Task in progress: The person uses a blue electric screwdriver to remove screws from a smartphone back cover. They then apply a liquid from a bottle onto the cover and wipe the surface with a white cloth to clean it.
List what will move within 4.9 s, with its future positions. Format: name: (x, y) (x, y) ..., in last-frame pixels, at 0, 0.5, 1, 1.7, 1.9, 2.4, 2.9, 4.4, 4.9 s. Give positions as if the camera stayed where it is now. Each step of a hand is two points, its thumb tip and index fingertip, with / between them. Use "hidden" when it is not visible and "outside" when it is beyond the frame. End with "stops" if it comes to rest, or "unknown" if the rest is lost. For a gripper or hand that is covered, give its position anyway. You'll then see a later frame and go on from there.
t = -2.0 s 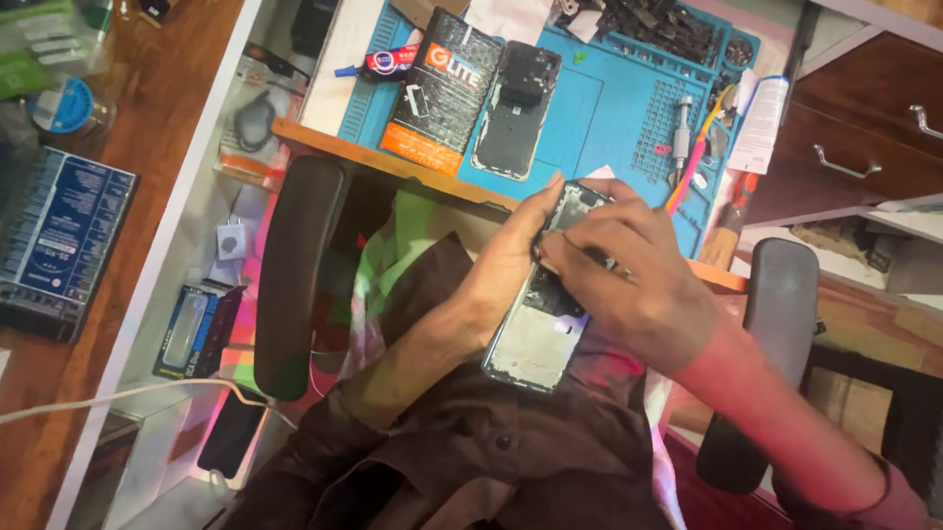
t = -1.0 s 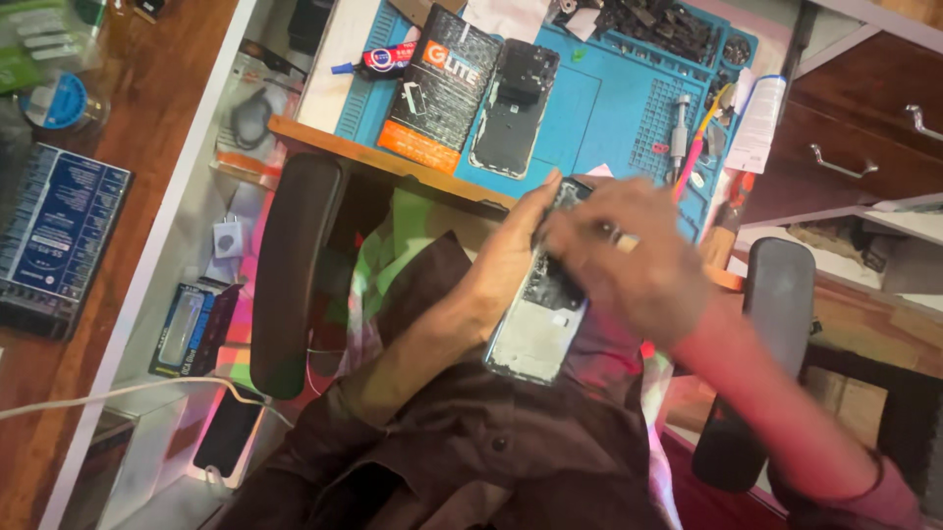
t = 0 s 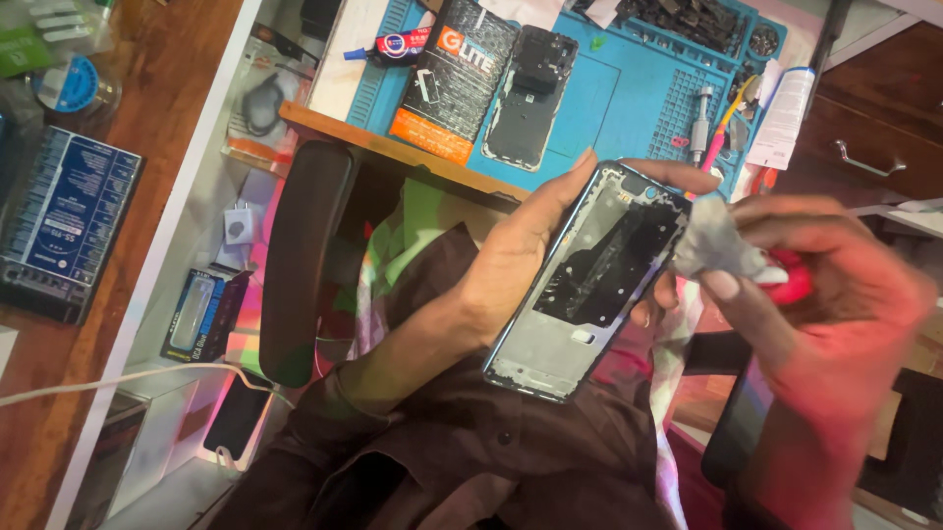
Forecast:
opened smartphone frame: (585, 281) (579, 274) (568, 262) (576, 231) (568, 214) (575, 193) (587, 207) (564, 173) (570, 181)
small white cleaning cloth: (718, 243) (653, 202) (612, 156) (566, 218) (519, 262) (546, 232) (562, 226) (594, 212) (589, 218)
left hand: (578, 142)/(686, 198) (576, 170)/(651, 199) (562, 148)/(629, 178) (555, 101)/(650, 119) (543, 78)/(647, 96) (541, 63)/(634, 74) (547, 80)/(629, 92) (483, 56)/(586, 28) (507, 81)/(604, 61)
right hand: (713, 267)/(745, 241) (640, 213)/(657, 178) (640, 200)/(620, 168) (582, 218)/(559, 196) (574, 262)/(539, 255) (585, 228)/(567, 207) (591, 222)/(573, 204) (630, 205)/(626, 192) (633, 218)/(627, 193)

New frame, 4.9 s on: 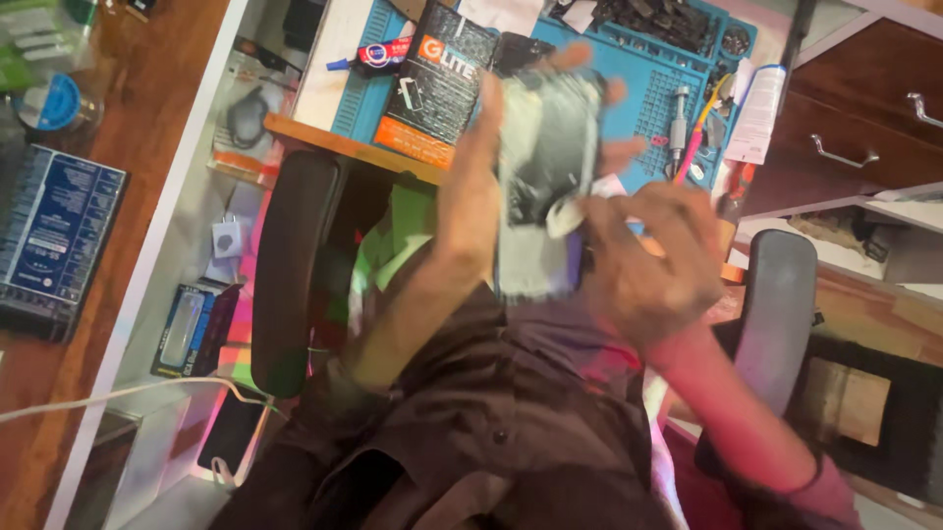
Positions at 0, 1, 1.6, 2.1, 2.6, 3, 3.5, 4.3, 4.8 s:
opened smartphone frame: (545, 183) (551, 231) (543, 231) (549, 233) (559, 237) (558, 238) (560, 245) (555, 240) (571, 255)
small white cleaning cloth: (564, 216) (561, 189) (558, 196) (555, 196) (567, 204) (571, 210) (568, 212) (715, 228) (590, 246)
left hand: (478, 90)/(570, 68) (518, 121)/(601, 130) (510, 121)/(594, 129) (521, 122)/(600, 137) (535, 127)/(608, 145) (531, 129)/(605, 146) (539, 132)/(610, 155) (491, 113)/(617, 121) (524, 143)/(635, 149)
right hand: (606, 215)/(598, 190) (588, 207)/(570, 183) (569, 213)/(566, 199) (568, 203)/(571, 182) (581, 213)/(584, 188) (585, 223)/(588, 203) (579, 226)/(585, 204) (731, 231)/(763, 216) (620, 246)/(640, 238)

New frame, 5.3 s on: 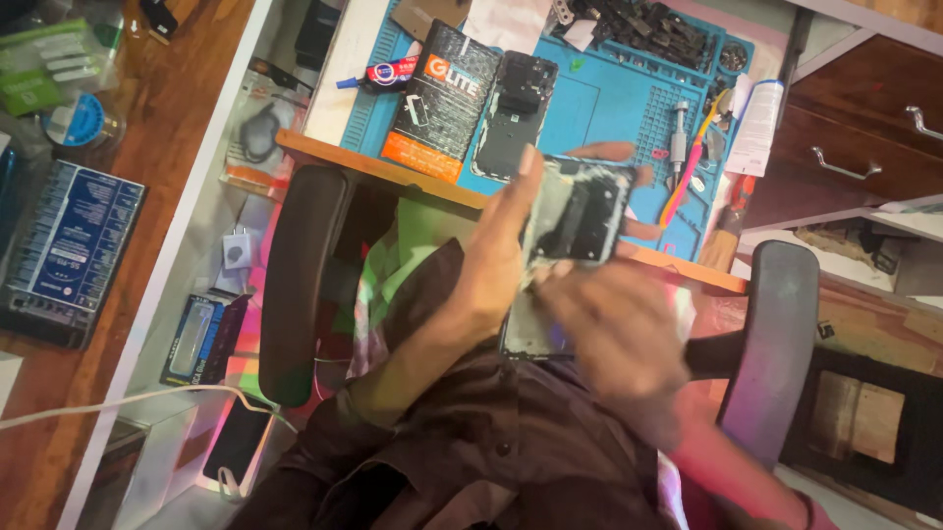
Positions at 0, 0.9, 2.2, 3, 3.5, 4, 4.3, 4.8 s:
opened smartphone frame: (566, 253) (578, 264) (520, 224) (529, 228) (549, 255) (544, 242) (562, 258) (544, 216)
small white cleaning cloth: (544, 275) (585, 200) (504, 313) (505, 297) (527, 200) (507, 228) (541, 169) (513, 206)
left hand: (525, 155)/(619, 161) (524, 156)/(622, 172) (456, 132)/(548, 113) (463, 122)/(567, 107) (501, 150)/(598, 156) (483, 150)/(588, 151) (513, 162)/(612, 164) (493, 119)/(578, 116)
right hand: (557, 301)/(556, 279) (619, 219)/(612, 202) (550, 316)/(530, 294) (553, 311)/(531, 281) (553, 244)/(540, 211) (537, 251)/(530, 222) (567, 196)/(572, 179) (536, 239)/(533, 210)

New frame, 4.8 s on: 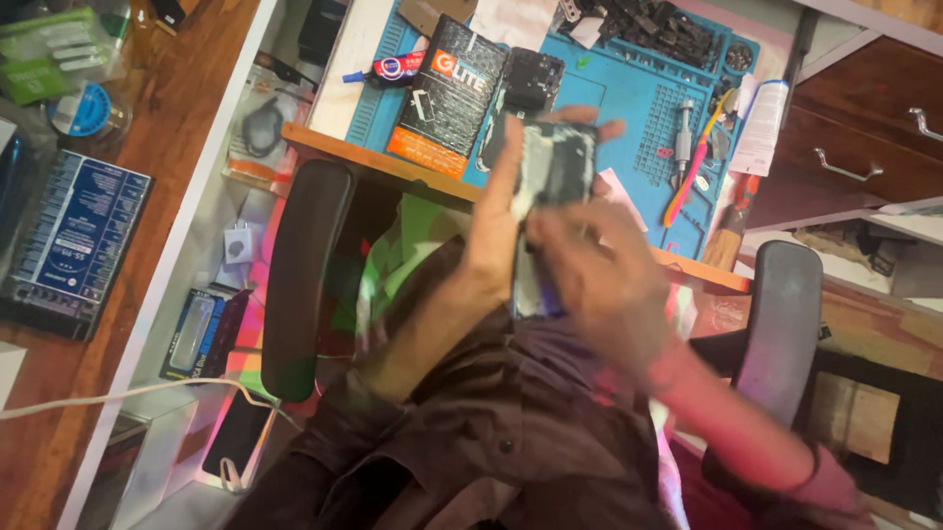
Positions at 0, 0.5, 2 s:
small white cleaning cloth: (522, 208) (506, 306) (520, 282)
left hand: (501, 119)/(587, 117) (487, 107)/(569, 101) (483, 127)/(560, 118)
right hand: (544, 240)/(542, 211) (552, 319)/(534, 297) (550, 289)/(545, 265)

